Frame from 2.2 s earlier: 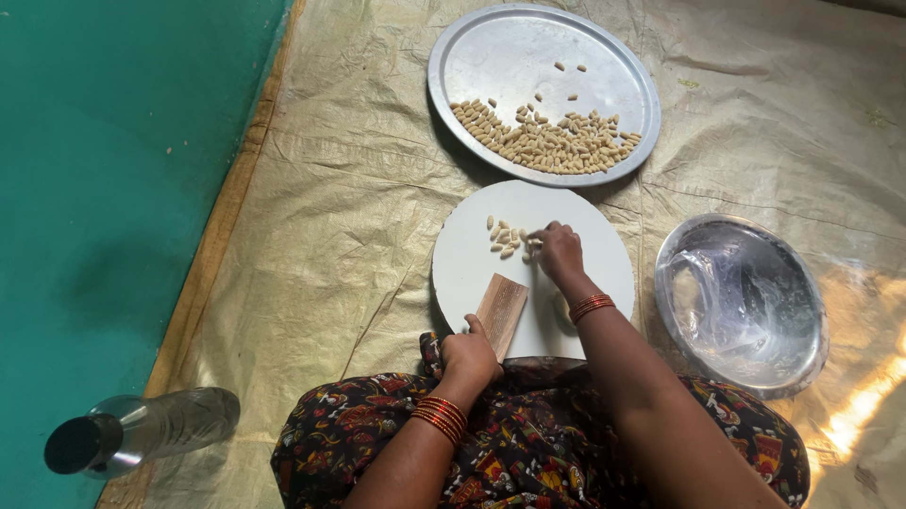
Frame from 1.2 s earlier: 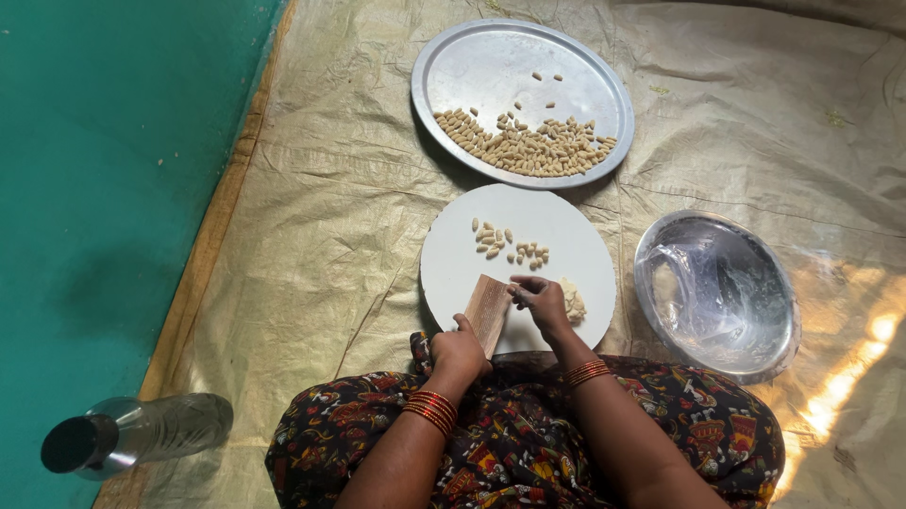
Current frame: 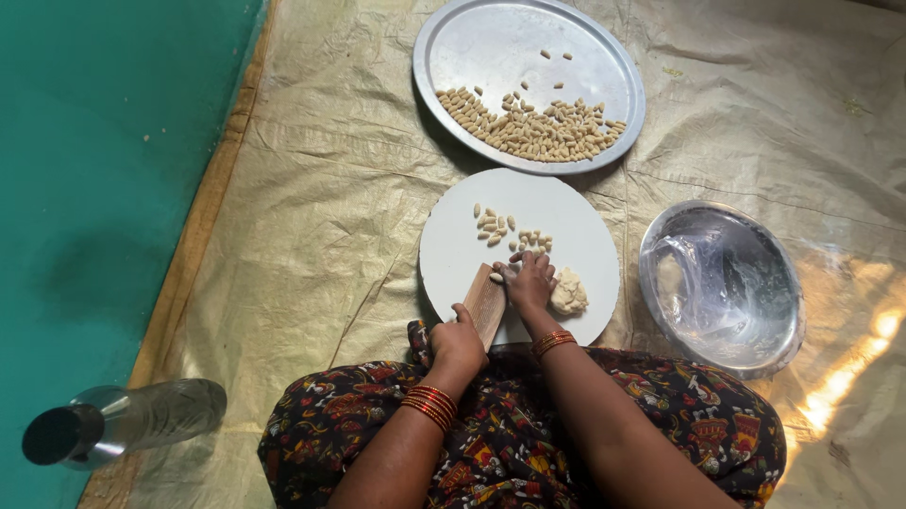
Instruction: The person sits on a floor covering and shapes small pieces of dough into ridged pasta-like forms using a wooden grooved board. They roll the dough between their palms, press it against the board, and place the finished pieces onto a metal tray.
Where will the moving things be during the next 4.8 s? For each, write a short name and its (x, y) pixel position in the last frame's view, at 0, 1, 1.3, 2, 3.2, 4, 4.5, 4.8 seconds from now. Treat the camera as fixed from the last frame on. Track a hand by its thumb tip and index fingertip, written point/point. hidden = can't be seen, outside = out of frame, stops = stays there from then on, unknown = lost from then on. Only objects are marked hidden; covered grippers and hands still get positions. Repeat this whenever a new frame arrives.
small dough piece: (495, 277) (505, 265) (511, 229) hidden hidden hidden hidden hidden
small dough piece: hidden hidden hidden (515, 273) (501, 277) (507, 233) (505, 231) hidden
right hand: (498, 267)/(516, 264) (503, 262)/(510, 264) (516, 238)/(516, 233) (516, 274)/(516, 271) (510, 262)/(512, 269) (509, 247)/(507, 239) (503, 241)/(504, 230) (527, 246)/(520, 245)

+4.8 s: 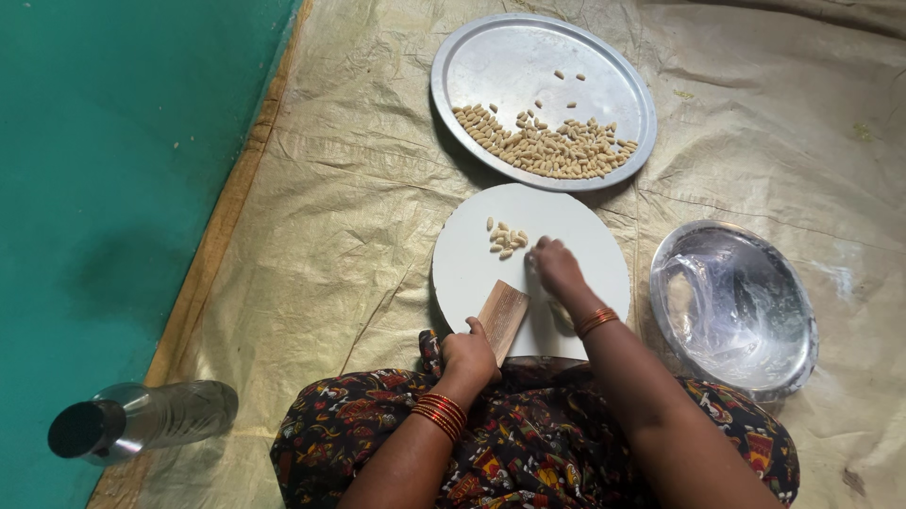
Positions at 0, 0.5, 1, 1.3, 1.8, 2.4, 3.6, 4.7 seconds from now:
small dough piece: hidden (537, 257) (525, 285) (517, 282) (510, 289) (504, 283) (508, 273) hidden
left hand: (497, 378)/(467, 318) (497, 377)/(467, 314) (500, 373)/(465, 315) (504, 371)/(463, 308) (511, 362)/(463, 306) (505, 364)/(467, 310) (504, 363)/(467, 309) (507, 384)/(492, 314)
right hand: (537, 260)/(531, 259) (534, 268)/(531, 260) (524, 288)/(524, 283) (516, 282)/(517, 277) (509, 290)/(510, 287) (501, 281)/(523, 273) (511, 275)/(513, 268) (545, 280)/(546, 269)

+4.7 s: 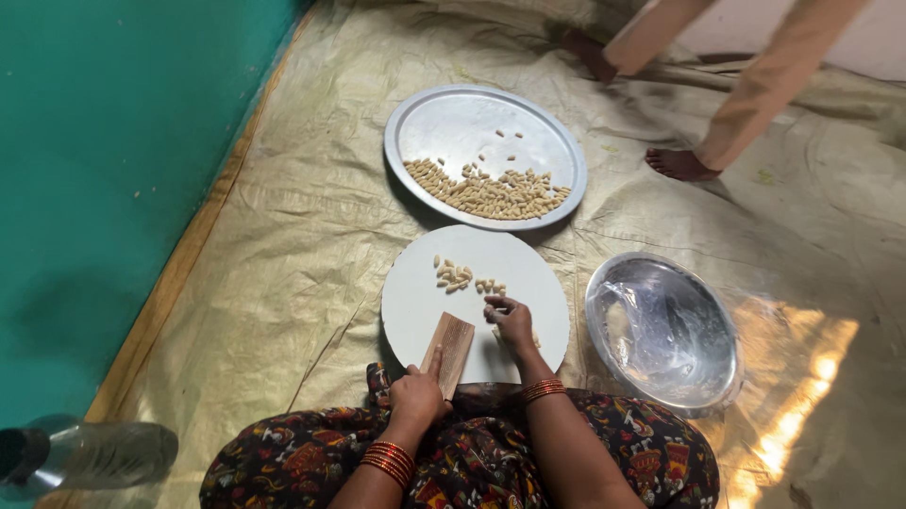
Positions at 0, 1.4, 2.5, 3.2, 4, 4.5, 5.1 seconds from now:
small dough piece: (488, 301) (470, 317) (457, 337) (463, 322) (477, 263) hidden hidden
small dough piece: hidden hidden hidden hidden hidden (496, 281) (487, 309)
left hand: (450, 409)/(434, 342) (464, 389)/(420, 335) (468, 389)/(422, 339) (467, 389)/(423, 341) (470, 392)/(425, 342) stops
right hand: (485, 309)/(486, 299) (469, 317)/(469, 314) (457, 339)/(474, 330) (465, 310)/(474, 316) (492, 274)/(485, 266) (497, 286)/(492, 280) (487, 310)/(486, 307)

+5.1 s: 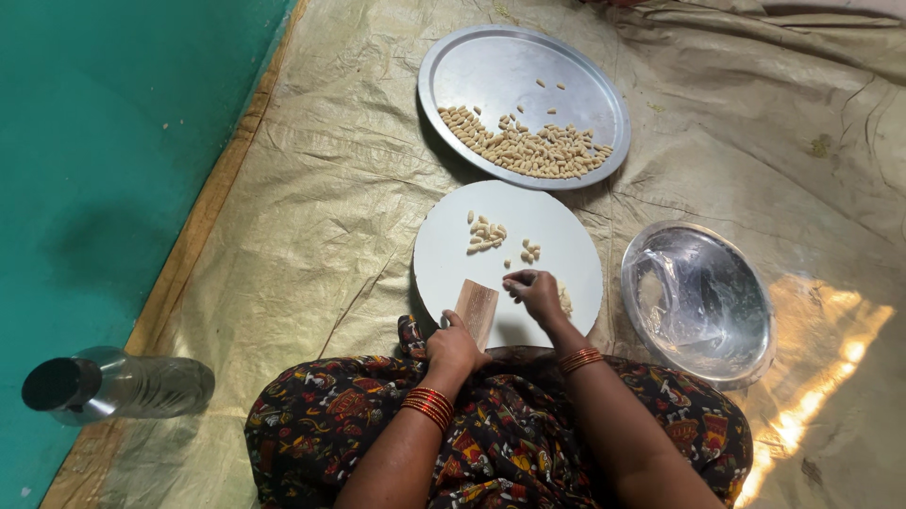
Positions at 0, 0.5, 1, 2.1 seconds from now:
small dough piece: (507, 281) (481, 310) (479, 294) (499, 242)
right hand: (507, 282)/(506, 280) (480, 309)/(497, 294) (478, 286)/(504, 276) (512, 248)/(505, 251)

